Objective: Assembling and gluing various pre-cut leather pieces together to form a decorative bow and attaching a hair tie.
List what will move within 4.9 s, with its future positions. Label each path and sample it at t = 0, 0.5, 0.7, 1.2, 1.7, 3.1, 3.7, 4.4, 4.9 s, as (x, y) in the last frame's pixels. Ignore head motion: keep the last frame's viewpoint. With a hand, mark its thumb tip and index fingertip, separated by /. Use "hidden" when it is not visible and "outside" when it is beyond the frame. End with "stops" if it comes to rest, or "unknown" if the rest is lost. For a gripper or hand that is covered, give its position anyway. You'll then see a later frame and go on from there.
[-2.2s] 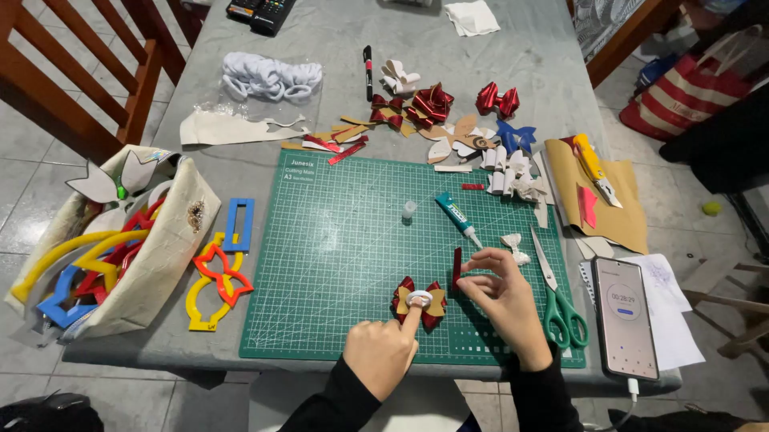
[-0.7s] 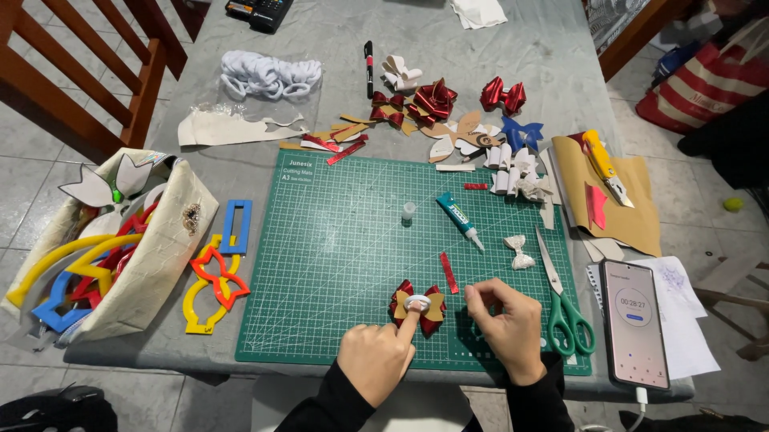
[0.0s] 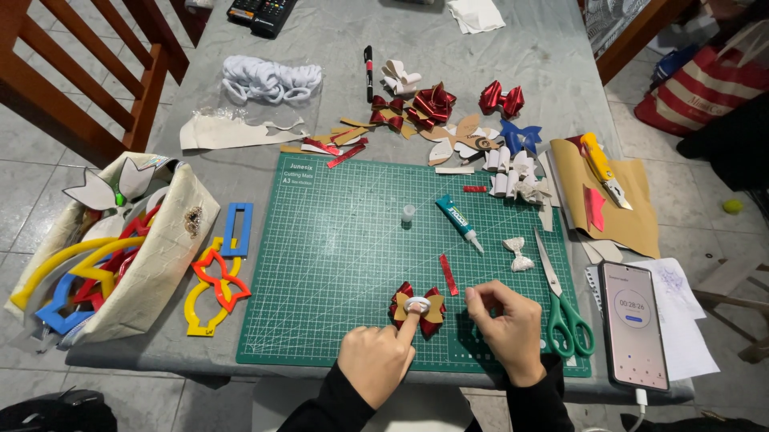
red leather strip with tan back: (448, 275) (448, 275) (448, 275) (448, 275) (448, 275) (448, 275) (448, 275) (441, 278) (435, 307)
left hand: (404, 338)/(416, 303) (406, 339)/(417, 302) (406, 338)/(413, 307) (399, 329)/(410, 307) (398, 333)/(406, 306) (394, 331)/(406, 310) (411, 331)/(418, 312) (383, 339)/(392, 322) (427, 354)/(433, 335)
right hand: (469, 292)/(470, 305) (440, 324)/(441, 313) (425, 320)/(417, 308) (433, 324)/(427, 315) (430, 326)/(413, 309) (441, 328)/(430, 315) (437, 322)/(437, 316) (450, 288)/(457, 271) (454, 328)/(451, 315)

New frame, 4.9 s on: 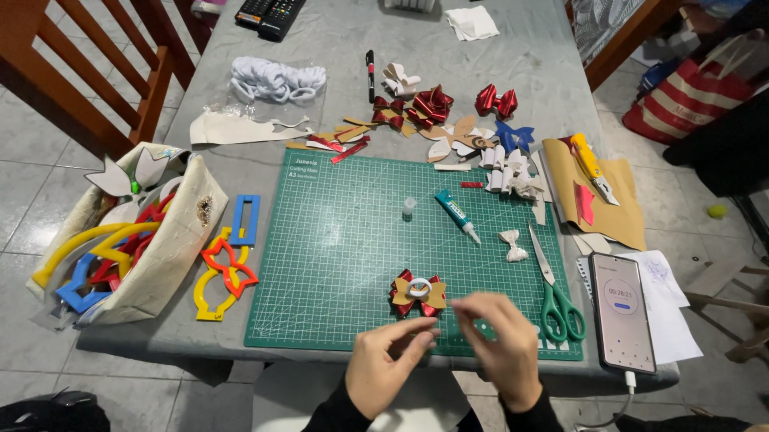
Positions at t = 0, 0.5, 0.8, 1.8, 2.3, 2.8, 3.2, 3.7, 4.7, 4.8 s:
red leather strip with tan back: (438, 294) (432, 328) (443, 348) (439, 345) (439, 348) (440, 349) (440, 349) (440, 348) stops
teal glue tube: (457, 215) (457, 215) (448, 207) (485, 319) (481, 324) (480, 329) (480, 329) (483, 326) (491, 282) (482, 275)
left hand: (431, 337)/(436, 321) (422, 325)/(438, 312) (437, 331)/(441, 328) (433, 335)/(434, 333) (433, 336)/(434, 334) (434, 336)/(435, 337) (435, 339)/(437, 339) (436, 338)/(435, 338) (432, 335)/(432, 329) (429, 334)/(429, 323)
right hand: (457, 313)/(453, 300) (479, 276)/(480, 267) (447, 221)/(458, 201) (524, 320)/(518, 312) (524, 327)/(515, 321) (523, 332)/(517, 326) (523, 332)/(517, 326) (526, 329)/(520, 325) (513, 267)/(513, 259) (482, 252)/(478, 244)

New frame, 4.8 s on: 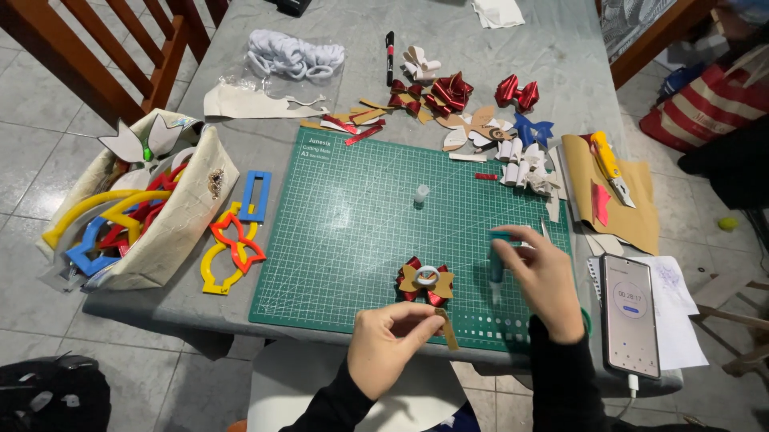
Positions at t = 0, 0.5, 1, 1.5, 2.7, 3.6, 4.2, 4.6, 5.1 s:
red and tan leather bow with white hair tie: (425, 282) (425, 282) (428, 287) (438, 289) (439, 305) (446, 303) stops
red leather strip with tan back: (448, 331) (448, 327) (478, 297) (474, 271) (463, 311) (476, 313) (479, 314) (480, 314) hidden
left hand: (440, 322)/(439, 312) (439, 321)/(444, 318) (433, 312)/(423, 252) (434, 294)/(426, 288) (430, 311)/(442, 304) (437, 309)/(448, 299) (446, 310)/(446, 303) (445, 308)/(449, 297) (444, 302)/(445, 296)
right hand: (496, 244)/(492, 236) (456, 316)/(442, 321) (482, 300)/(487, 296) (464, 300)/(475, 263) (467, 318)/(464, 307) (455, 309)/(463, 306) stops

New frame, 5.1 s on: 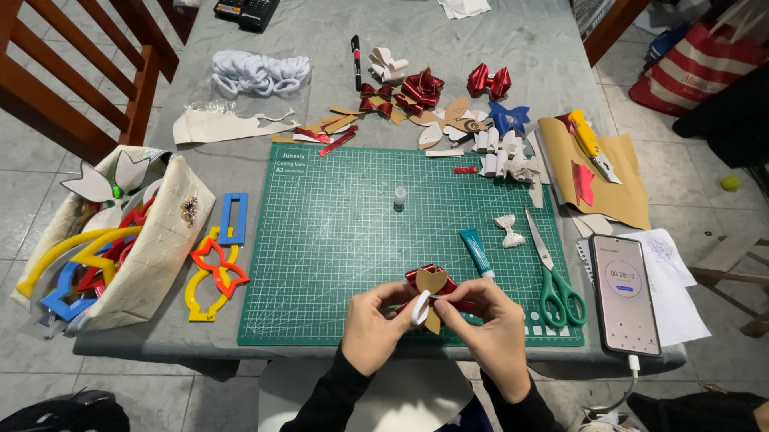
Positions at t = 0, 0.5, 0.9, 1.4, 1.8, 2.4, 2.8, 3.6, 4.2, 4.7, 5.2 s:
red and tan leather bow with white hair tie: (430, 298) (436, 307) (443, 309) (445, 301) (447, 315) (448, 310) (448, 307) (463, 295) (467, 295) (467, 290) (470, 287)
left hand: (427, 298)/(428, 292) (433, 310)/(437, 291) (436, 310)/(435, 297) (438, 308)/(434, 299) (440, 317)/(439, 313) (437, 308)/(434, 309) (439, 310)/(430, 293) (450, 297)/(445, 295) (458, 305)/(451, 308) (458, 304)/(457, 302) (464, 332)/(463, 294)
right hand: (439, 305)/(449, 300) (445, 304)/(456, 301) (454, 306)/(446, 298) (447, 306)/(440, 300) (443, 322)/(444, 311) (442, 314)/(438, 312) (440, 315)/(435, 310) (459, 301)/(449, 286) (464, 302)/(470, 285) (465, 297)/(471, 292) (462, 299)/(467, 277)

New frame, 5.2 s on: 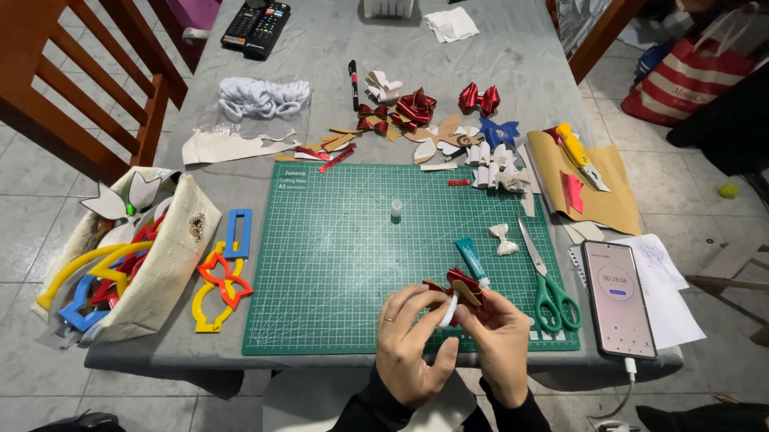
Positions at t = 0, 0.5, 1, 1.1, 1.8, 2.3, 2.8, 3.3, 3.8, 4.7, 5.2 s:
red and tan leather bow with white hair tie: (460, 295) (440, 302) (434, 302) (432, 305) (424, 307) (430, 305) (432, 301) (437, 301) (450, 302) (449, 302) (443, 303)
green-handled scissors: (544, 278) (544, 278) (544, 278) (544, 278) (544, 278) (552, 283) (459, 384) (459, 371) (463, 356) (463, 353) (551, 318)
left hand: (452, 337)/(453, 302) (442, 312)/(439, 287) (428, 307)/(435, 301) (428, 314)/(435, 303) (423, 311)/(425, 304) (430, 309)/(432, 300) (431, 302)/(435, 294) (440, 304)/(442, 301) (455, 308)/(450, 309) (455, 307)/(450, 308) (445, 305)/(447, 296)
right hand: (455, 308)/(459, 286) (445, 309)/(446, 287) (443, 301)/(461, 281) (442, 303)/(458, 283) (471, 293)/(480, 271) (557, 319)/(571, 283) (450, 431)/(458, 416) (443, 407)/(456, 391) (447, 393)/(467, 385) (445, 383)/(466, 385) (520, 339)/(536, 334)

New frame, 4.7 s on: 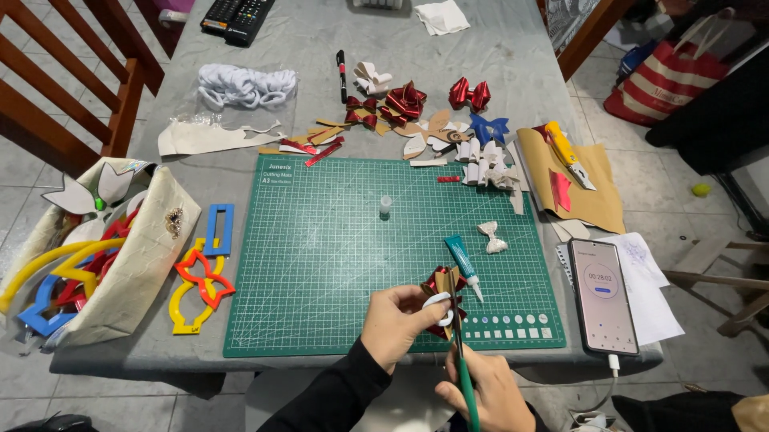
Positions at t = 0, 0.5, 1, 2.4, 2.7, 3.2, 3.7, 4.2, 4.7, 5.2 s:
red and tan leather bow with white hair tie: (443, 300) (437, 301) (421, 299) (421, 311) (422, 311) (419, 305) (420, 305) (414, 313) (404, 322) (397, 329)
red leather strip with tan back: hidden hidden (427, 299) hidden hidden hidden hidden hidden hidden (413, 327)
green-handled scissors: (459, 353) (545, 317) (538, 293) stops
small red leather offcut: hidden (485, 349) (488, 346) (507, 266) stops
left hand: (449, 305)/(444, 306) (439, 303)/(441, 293) (420, 300)/(425, 289) (422, 321)/(427, 299) (423, 323)/(426, 309) (422, 315)/(423, 309) (425, 315)/(425, 311) (414, 324)/(413, 316) (416, 337)/(421, 319) (412, 342)/(412, 325)
right hand: (438, 381)/(458, 382) (511, 337)/(526, 331) (495, 353)/(496, 329) (431, 321)/(433, 311) (430, 320)/(432, 314) (432, 321)/(428, 312) (432, 310)/(432, 308) (425, 318)/(426, 319) (422, 326)/(424, 324) (423, 329)/(435, 313)

